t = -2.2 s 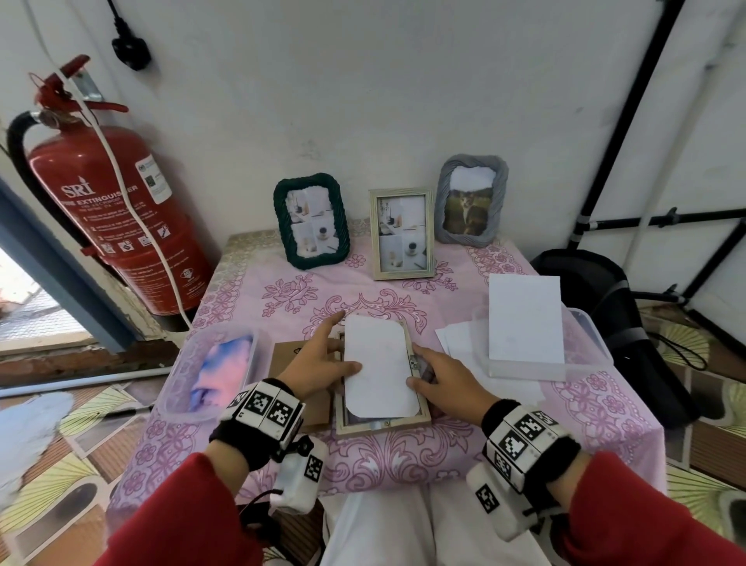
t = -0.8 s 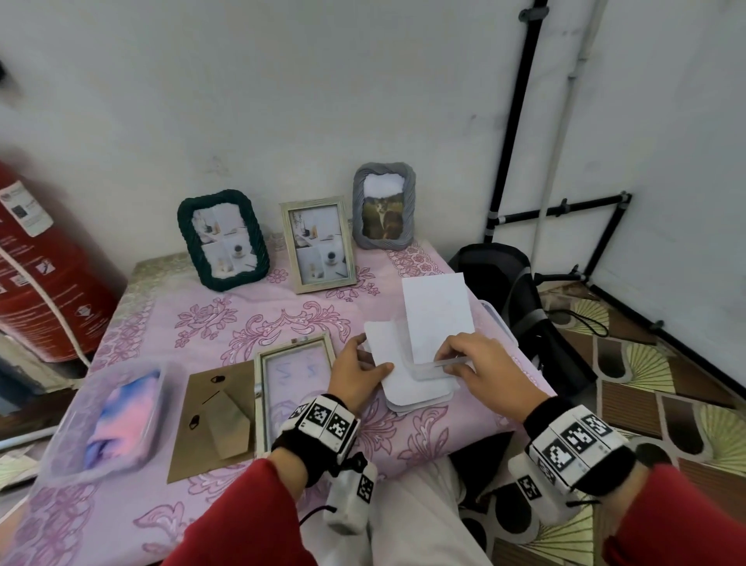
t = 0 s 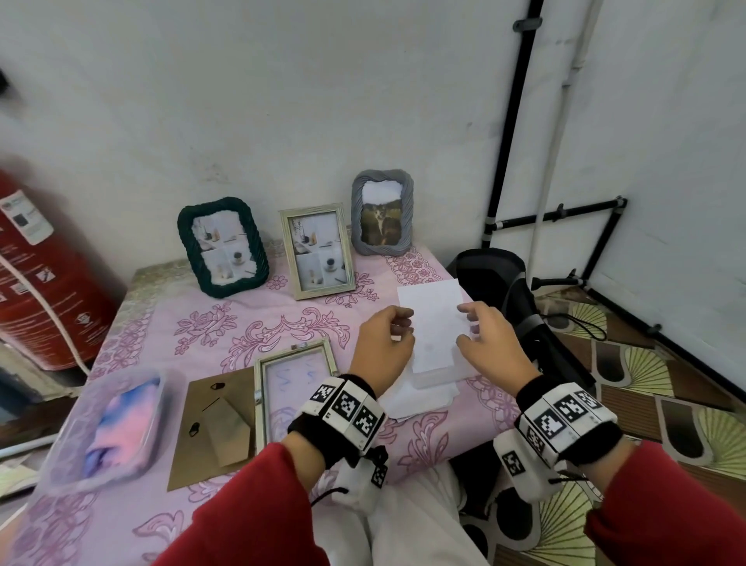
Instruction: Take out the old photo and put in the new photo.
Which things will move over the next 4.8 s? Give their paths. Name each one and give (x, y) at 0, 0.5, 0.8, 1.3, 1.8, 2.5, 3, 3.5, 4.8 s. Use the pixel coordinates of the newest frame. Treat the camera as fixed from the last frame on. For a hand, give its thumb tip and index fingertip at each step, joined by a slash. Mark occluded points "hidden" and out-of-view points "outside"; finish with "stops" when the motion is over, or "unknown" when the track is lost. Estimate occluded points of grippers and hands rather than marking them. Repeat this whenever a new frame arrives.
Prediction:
collage photo with white back: (434, 324) (438, 322) (432, 297) (362, 297) (305, 340) (295, 384) (302, 394) stops
left hand: (402, 332)/(410, 312) (412, 335)/(400, 304) (403, 313)/(392, 278) (328, 296)/(315, 254) (282, 336)/(262, 290) (272, 389)/(254, 334) (280, 397)/(261, 350) (282, 395)/(262, 354) (198, 403)/(178, 370)
right hand: (461, 337)/(459, 308) (468, 332)/(467, 299) (464, 300)/(466, 273) (390, 294)/(398, 243) (330, 340)/(333, 270) (323, 380)/(309, 317) (321, 381)/(316, 333) (321, 380)/(323, 335) (330, 380)/(330, 350)

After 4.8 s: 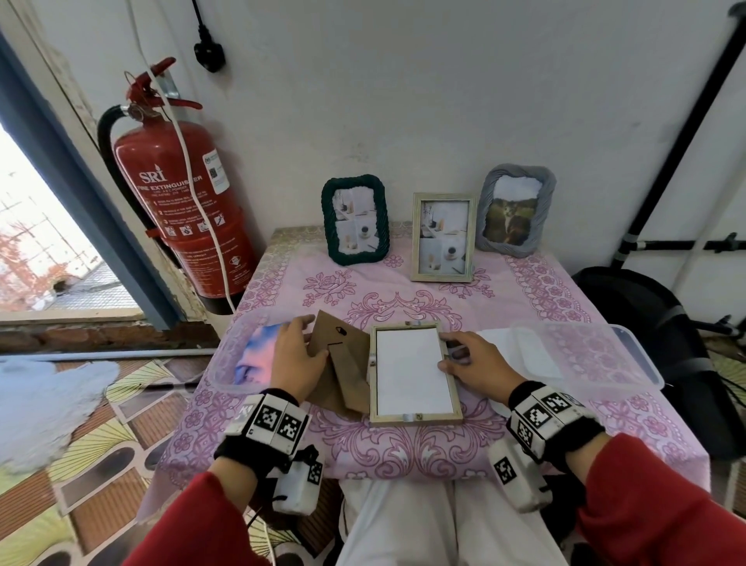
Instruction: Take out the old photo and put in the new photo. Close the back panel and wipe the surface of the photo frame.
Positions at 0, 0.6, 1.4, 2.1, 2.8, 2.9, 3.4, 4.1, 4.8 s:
brown back panel with stand: (339, 364) (337, 345) (410, 365) stops
left hand: (326, 350)/(313, 318) (322, 322)/(318, 303) (386, 355)/(372, 338) (382, 360)/(368, 342) (372, 348)/(370, 344) (373, 348)/(369, 344) (379, 349)/(367, 343) (377, 356)/(368, 345) (405, 396)/(370, 342)
right hand: (439, 362)/(442, 335) (440, 363)/(441, 334) (441, 362)/(442, 336) (450, 352)/(444, 335) (444, 354)/(446, 340) (440, 353)/(446, 341) (434, 357)/(447, 341) (435, 357)/(446, 341) (435, 334)/(444, 322)

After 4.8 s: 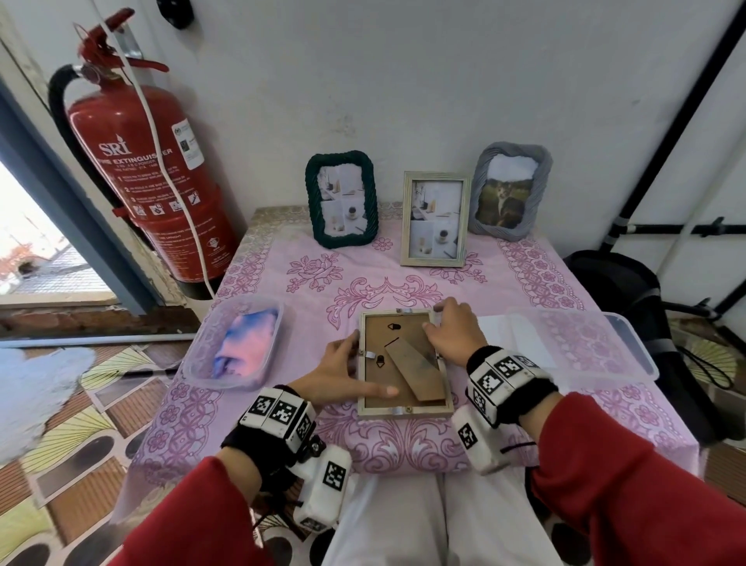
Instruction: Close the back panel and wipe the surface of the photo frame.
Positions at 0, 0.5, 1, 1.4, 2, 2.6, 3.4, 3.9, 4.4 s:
light wooden photo frame: (403, 362) (403, 362) (403, 362) (403, 362) (403, 362) (403, 362) (406, 360) (411, 334) (420, 276)
brown back panel with stand: (403, 361) (403, 361) (403, 361) (403, 361) (403, 361) (403, 361) (406, 359) (416, 336) hidden
left hand: (396, 389)/(359, 331) (399, 411)/(357, 331) (402, 411)/(358, 336) (403, 400)/(356, 337) (400, 393)/(355, 334) (403, 394)/(357, 333) (369, 368)/(362, 350) (392, 348)/(382, 312) (428, 331)/(422, 299)
right hand: (426, 322)/(436, 309) (423, 324)/(408, 304) (433, 329)/(409, 313) (433, 330)/(411, 314) (434, 329)/(408, 315) (435, 329)/(408, 315) (434, 336)/(405, 335) (411, 299)/(403, 272) (428, 237)/(443, 224)

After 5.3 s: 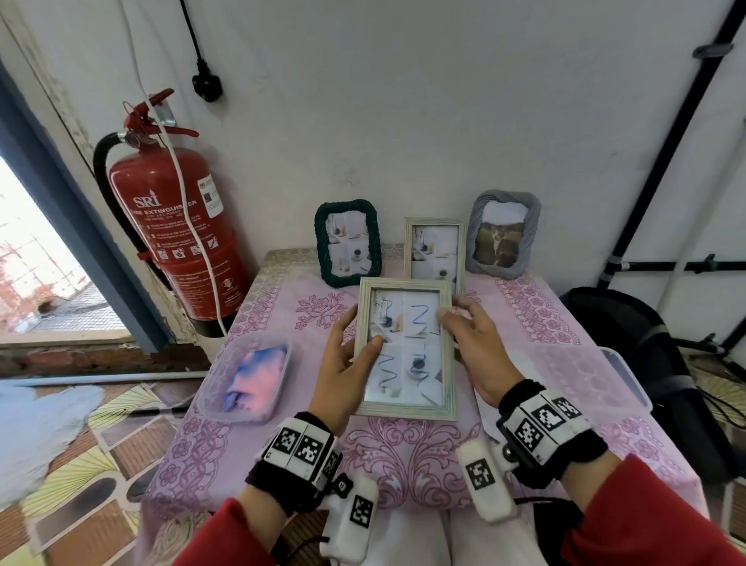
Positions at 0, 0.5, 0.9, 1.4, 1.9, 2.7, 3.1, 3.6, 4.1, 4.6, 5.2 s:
collage photo with white back: (404, 347) (386, 373) (389, 379) (393, 385) stops
light wooden photo frame: (404, 348) (386, 373) (389, 379) stops
pink and blue cloth: (256, 379) (256, 379) (256, 379) (256, 379) (264, 379) (315, 330) (389, 373) (391, 381) (390, 367) (389, 404) (374, 390)
left hand: (377, 340)/(363, 308) (365, 386)/(349, 339) (366, 386)/(350, 345) (308, 347)/(306, 329) (272, 386)/(269, 358) (316, 332)/(312, 306) (396, 365)/(390, 345) (366, 397)/(359, 352) (361, 430)/(363, 356) stops
right hand: (437, 316)/(441, 297) (411, 393)/(419, 337) (414, 400)/(424, 346) (417, 400)/(428, 360) (416, 399)/(425, 364) (416, 398)/(425, 363) (416, 400)/(425, 362) (419, 367)/(421, 340) (387, 369)/(387, 360) (403, 407)/(388, 411) (381, 398)/(373, 395)

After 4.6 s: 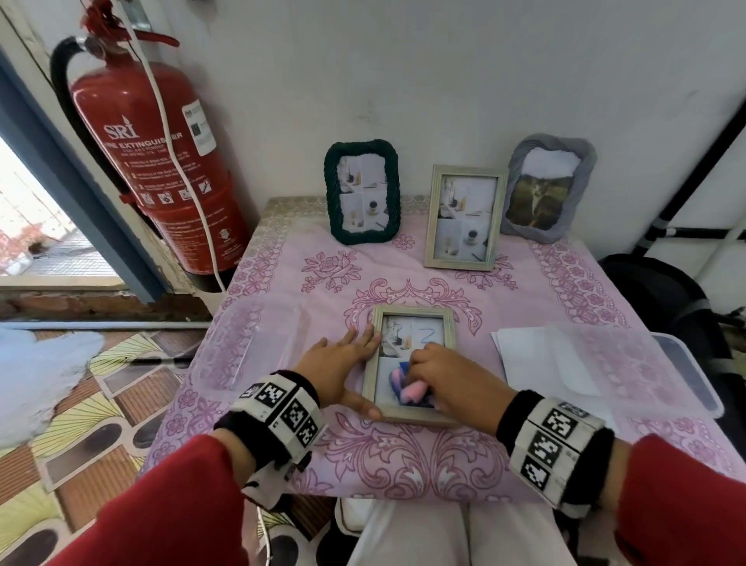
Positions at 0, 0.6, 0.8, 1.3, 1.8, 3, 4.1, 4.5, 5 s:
pink and blue cloth: (409, 386) (392, 367) (404, 392) (428, 345) (405, 331) (425, 345) (422, 352) (395, 353) (427, 387)
right hand: (426, 391)/(409, 393) (400, 378)/(390, 373) (407, 397)/(399, 400) (426, 348)/(427, 348) (420, 337)/(400, 327) (425, 341)/(425, 338) (430, 350)/(419, 351) (405, 354)/(395, 351) (432, 382)/(416, 388)

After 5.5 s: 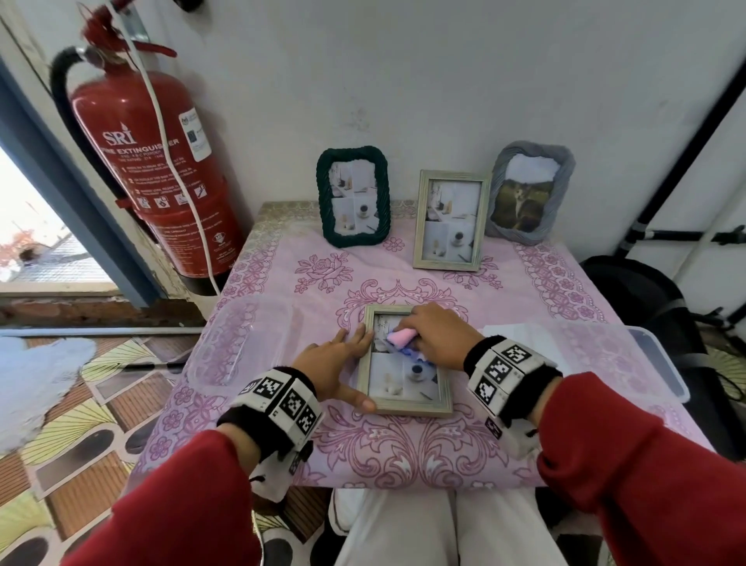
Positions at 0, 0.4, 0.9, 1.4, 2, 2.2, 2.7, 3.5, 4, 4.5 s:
pink and blue cloth: (403, 341) (413, 353) (416, 352) (417, 343) (395, 340) (361, 326) (236, 306) (258, 349) (263, 352) (240, 342)
left hand: (373, 408)/(373, 326) (380, 366)/(375, 325) (396, 338)/(389, 315) (399, 326)/(392, 296) (385, 330)/(377, 296) (351, 319)/(361, 308) (222, 308)/(237, 282) (245, 343)/(261, 319) (263, 347)/(270, 323) (319, 311)/(329, 286)
right hand: (417, 343)/(407, 340) (415, 325)/(412, 329) (426, 345)/(435, 313) (428, 317)/(426, 317) (441, 318)/(444, 310) (429, 343)/(448, 318) (429, 357)/(441, 324) stops

